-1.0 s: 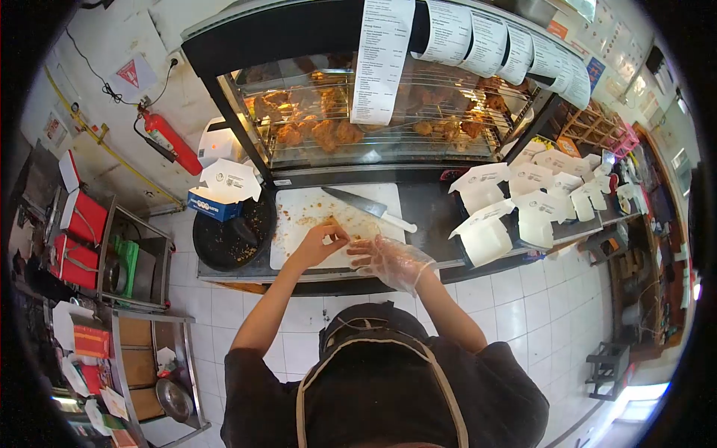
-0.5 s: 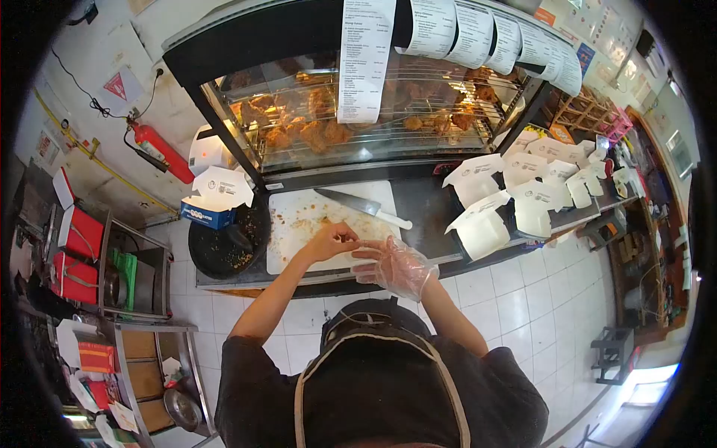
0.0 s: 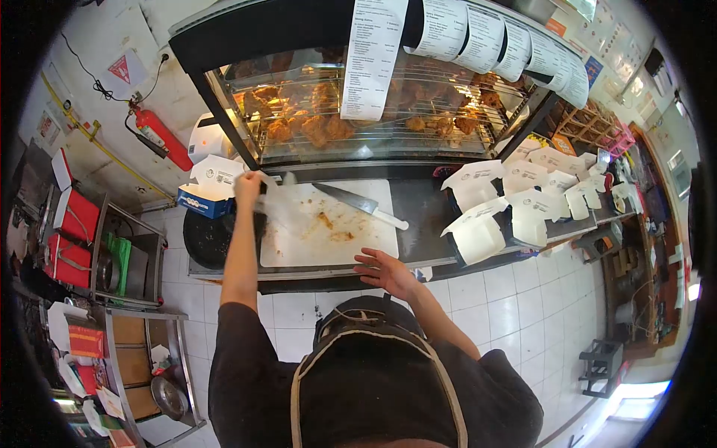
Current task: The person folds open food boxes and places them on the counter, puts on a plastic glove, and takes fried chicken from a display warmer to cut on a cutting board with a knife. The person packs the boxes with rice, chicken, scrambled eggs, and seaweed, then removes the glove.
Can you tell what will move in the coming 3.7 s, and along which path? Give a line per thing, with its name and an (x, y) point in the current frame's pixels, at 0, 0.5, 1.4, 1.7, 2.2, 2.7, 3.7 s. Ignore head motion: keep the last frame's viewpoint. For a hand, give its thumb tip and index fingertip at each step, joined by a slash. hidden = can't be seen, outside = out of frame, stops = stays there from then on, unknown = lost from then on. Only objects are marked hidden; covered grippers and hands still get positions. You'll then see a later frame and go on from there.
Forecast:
clear plastic glove: (280, 204) (261, 210) stops
left hand: (260, 174)/(258, 177) (360, 303)/(363, 299) (334, 322)/(332, 321) (333, 307)/(335, 305) (330, 317)/(330, 315) (337, 310)/(338, 309) (337, 305)/(334, 302)
right hand: (378, 253)/(362, 251) (382, 266)/(377, 274) (421, 329)/(422, 331) (405, 303)/(406, 307) (411, 306)/(413, 309) (411, 314)/(410, 316) (417, 316)/(416, 317)

